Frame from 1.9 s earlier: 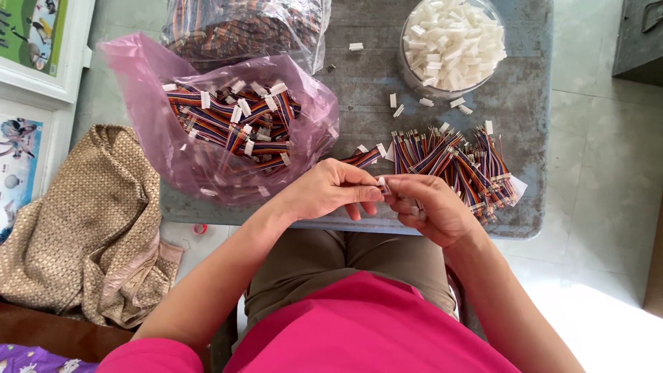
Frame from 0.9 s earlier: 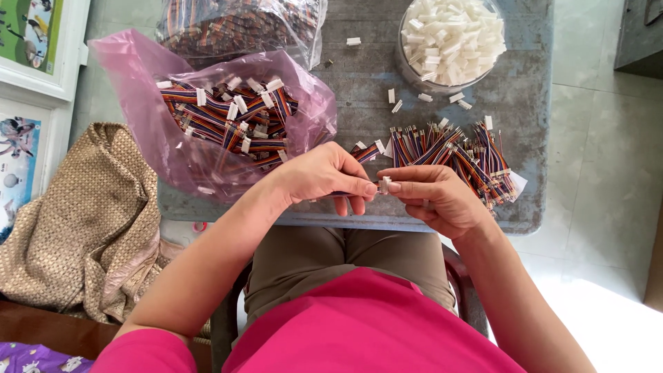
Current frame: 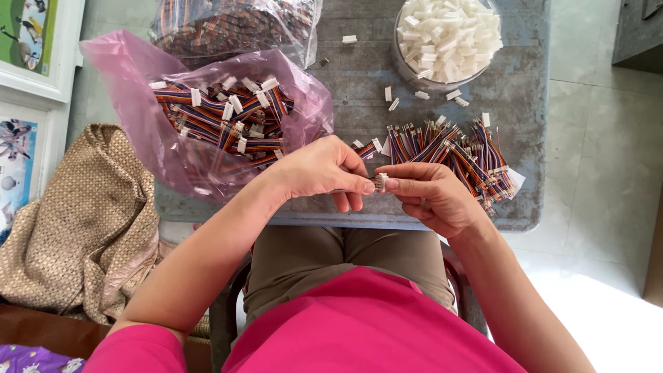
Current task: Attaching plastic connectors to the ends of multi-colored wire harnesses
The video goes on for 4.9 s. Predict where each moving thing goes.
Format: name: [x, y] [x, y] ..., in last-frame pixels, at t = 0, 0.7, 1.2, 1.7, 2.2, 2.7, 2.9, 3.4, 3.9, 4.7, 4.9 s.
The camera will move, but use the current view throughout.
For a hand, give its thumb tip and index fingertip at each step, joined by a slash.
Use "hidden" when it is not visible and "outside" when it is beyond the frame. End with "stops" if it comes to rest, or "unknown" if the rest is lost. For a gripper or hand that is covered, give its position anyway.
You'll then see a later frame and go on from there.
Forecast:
multi-colored wire harness: [350, 186] [354, 169] [354, 166] [352, 167] [350, 165] [336, 144] stops
white plastic connector: [382, 182] [383, 173] [380, 167] [380, 168] [374, 169] [348, 124] stops
multi-colored wire harness: hidden hidden hidden hidden hidden hidden hidden [427, 168] [406, 140] [393, 142] [384, 150]
left hand: [372, 193]/[371, 194] [374, 180]/[379, 179] [375, 177]/[376, 185] [374, 178]/[376, 189] [368, 172]/[366, 181] [379, 168]/[375, 162] [396, 193]/[395, 167] [432, 177]/[420, 179] [405, 151]/[408, 148] [409, 157]/[414, 151] [393, 129]/[403, 129]
right hand: [389, 186]/[382, 171] [386, 178]/[384, 166] [378, 173]/[380, 163] [377, 176]/[381, 166] [369, 172]/[372, 163] [462, 124]/[448, 129] [429, 164]/[428, 166] [433, 180]/[428, 183] [409, 177]/[394, 178] [400, 177]/[394, 182] [391, 190]/[384, 194]

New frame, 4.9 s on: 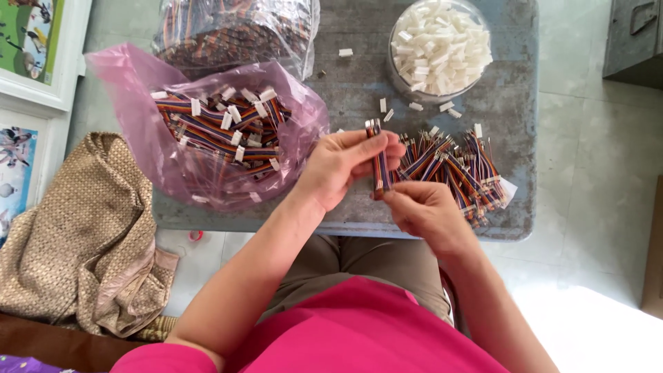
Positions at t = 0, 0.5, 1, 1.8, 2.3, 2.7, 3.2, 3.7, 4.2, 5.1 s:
multi-colored wire harness: [378, 160] [379, 202] [364, 194] [353, 195] [353, 200] [353, 203] [351, 204] [350, 199] [346, 202] [351, 192]
white plastic connector: hidden hidden hidden [384, 187] [385, 191] [396, 193] [390, 194] [386, 195] [383, 195] [377, 189]
handful of white plastic connectors: hidden hidden [418, 194] [425, 212] [432, 213] [438, 214] [434, 215] hidden hidden hidden
left hand: [386, 139]/[397, 139] [399, 191]/[402, 192] [385, 175]/[387, 180] [383, 205]/[384, 213] [381, 205]/[379, 214] [380, 205]/[381, 210] [378, 207]/[377, 211] [375, 203]/[378, 203] [375, 203]/[377, 204] [366, 198]/[366, 208]
right hand: [385, 198]/[379, 203] [399, 166]/[390, 166] [409, 167]/[389, 156] [393, 187]/[383, 182] [393, 205]/[385, 187] [398, 199]/[390, 184] [398, 201]/[392, 185] [388, 199]/[388, 186] [386, 201]/[385, 189] [376, 193]/[378, 185]

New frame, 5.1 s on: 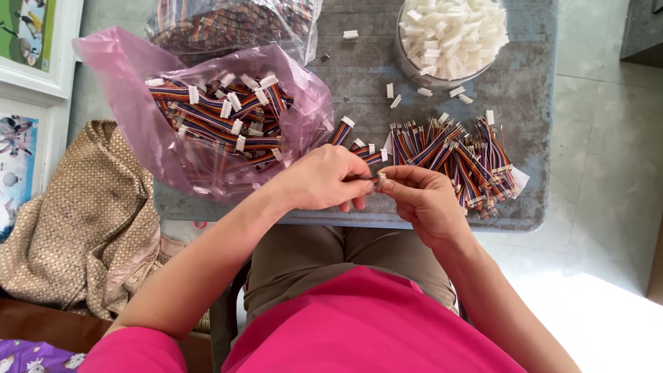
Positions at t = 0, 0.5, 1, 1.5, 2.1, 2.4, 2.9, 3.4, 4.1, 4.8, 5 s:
multi-colored wire harness: [354, 182] [352, 182] [356, 179] [362, 174] [362, 175] [361, 173] hidden hidden hidden [342, 159] [342, 159]
white plastic connector: [381, 179] [378, 181] [376, 181] [388, 169] [383, 173] [383, 170] hidden hidden hidden [361, 148] [361, 148]
multi-colored wire harness: hidden hidden hidden hidden hidden hidden [430, 155] [426, 157] [386, 165] [372, 200] [369, 195]
left hand: [369, 189]/[370, 199] [367, 187]/[369, 195] [367, 181]/[367, 182] [368, 177]/[363, 174] [366, 179]/[362, 172] [370, 176]/[368, 173] [360, 161]/[360, 142] [411, 177]/[409, 171] [395, 148]/[405, 151] [400, 178]/[405, 189] [396, 176]/[399, 180]
right hand: [380, 184]/[382, 175] [375, 184]/[376, 175] [370, 184]/[374, 174] [385, 174]/[386, 166] [381, 178]/[380, 171] [383, 175]/[379, 168] [457, 142]/[448, 140] [418, 165]/[405, 169] [388, 202]/[383, 198] [400, 160]/[393, 176] [421, 149]/[400, 150]

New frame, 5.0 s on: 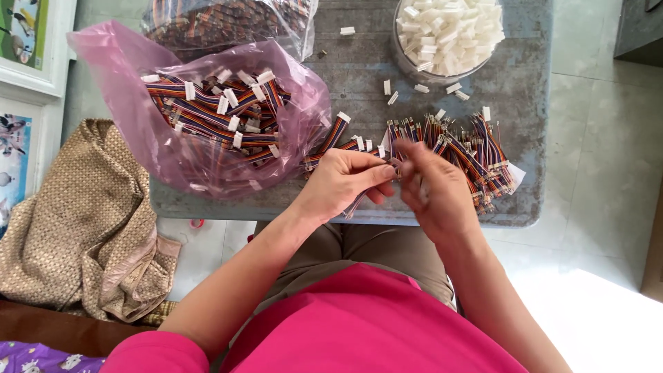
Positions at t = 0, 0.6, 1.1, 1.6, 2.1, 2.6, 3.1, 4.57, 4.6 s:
multi-colored wire harness: [368, 191] [359, 196] [356, 191] [350, 199] [348, 195] [345, 194] [347, 194] [352, 186] [353, 186]
white plastic connector: hidden [395, 168] [389, 181] [392, 185] stops
handful of white plastic connectors: [423, 193] [414, 205] [422, 208] [430, 211] [431, 210] hidden hidden hidden hidden
left hand: [394, 172]/[397, 176] [384, 185]/[388, 191] [381, 190]/[386, 194] [379, 197]/[377, 202] [379, 198]/[374, 203] [379, 197]/[374, 203] [375, 198]/[373, 203] [371, 193]/[376, 191] [371, 192]/[376, 191]
right hand: [419, 145]/[398, 146] [393, 176]/[383, 164] [394, 185]/[388, 174] [401, 194]/[392, 178] [400, 195]/[393, 181] [396, 194]/[390, 180] [396, 193]/[389, 180] [391, 190]/[386, 180] [391, 190]/[385, 181]

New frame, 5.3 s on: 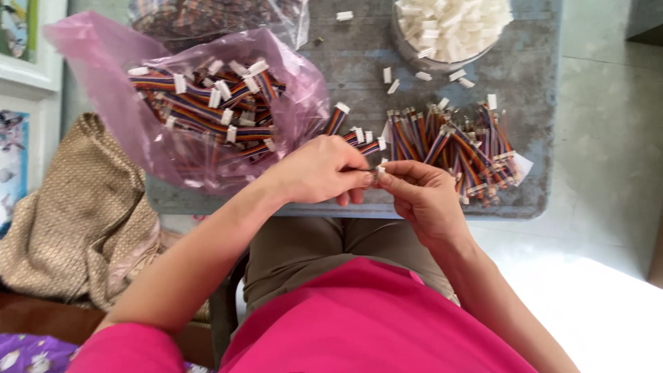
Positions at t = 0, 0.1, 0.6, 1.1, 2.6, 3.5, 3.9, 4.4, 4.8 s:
multi-colored wire harness: [352, 173] [351, 174] [350, 171] [335, 145] [346, 134] stops
white plastic connector: [380, 170] [378, 172] [375, 174] hidden [362, 118] stops
multi-colored wire harness: hidden hidden hidden [467, 149] [385, 162] [379, 203] [365, 181] [360, 204] [354, 196]
handful of white plastic connectors: hidden hidden hidden hidden hidden hidden [418, 186] [413, 201] hidden
left hand: [369, 180]/[368, 192] [369, 183]/[372, 194] [363, 179]/[366, 187] [352, 150]/[354, 139] [395, 144]/[407, 144] [409, 189]/[409, 197] [391, 165]/[393, 168] [387, 197]/[394, 198] [385, 197]/[387, 203]
right hand: [377, 176]/[379, 169] [375, 179]/[378, 170] [371, 179]/[375, 172] [461, 156]/[465, 154] [389, 197]/[378, 192] [403, 158]/[397, 160] [421, 168]/[401, 149] [397, 180]/[388, 166] [395, 194]/[386, 176]

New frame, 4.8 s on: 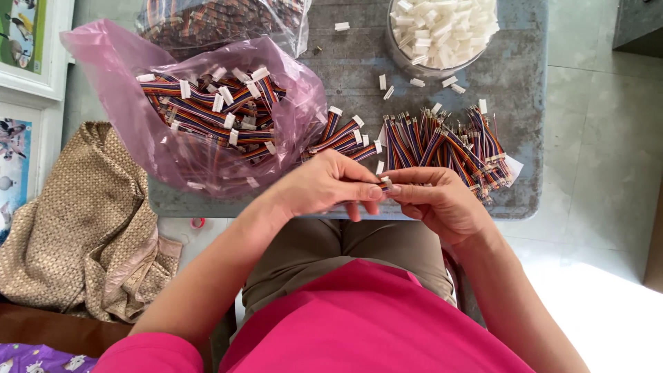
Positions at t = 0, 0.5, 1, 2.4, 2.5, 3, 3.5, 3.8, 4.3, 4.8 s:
multi-colored wire harness: [352, 194] [346, 193] [345, 193] [348, 192] [348, 193] [357, 176] [356, 173] [352, 170] [318, 133] [328, 139]
white plastic connector: [386, 182] [389, 182] [388, 186] [384, 187] [385, 188] [385, 176] [382, 174] [376, 175] [337, 111] [337, 110]
handful of white plastic connectors: hidden hidden hidden [422, 188] [423, 187] [419, 185] [414, 184] [407, 183] hidden hidden
left hand: [381, 194]/[383, 200] [378, 198]/[376, 201] [375, 197]/[374, 200] [369, 195]/[375, 194] [369, 195]/[376, 193] [377, 187]/[382, 191] [373, 180]/[374, 190] [371, 180]/[368, 187] [345, 139]/[346, 128] [433, 159]/[428, 161]
right hand: [391, 192]/[383, 175] [393, 192]/[386, 178] [392, 192]/[385, 177] [383, 190]/[384, 179] [384, 192]/[385, 181] [381, 185]/[384, 175] [379, 180]/[381, 173] [370, 180]/[375, 172] [471, 142]/[463, 153] [467, 156]/[456, 156]

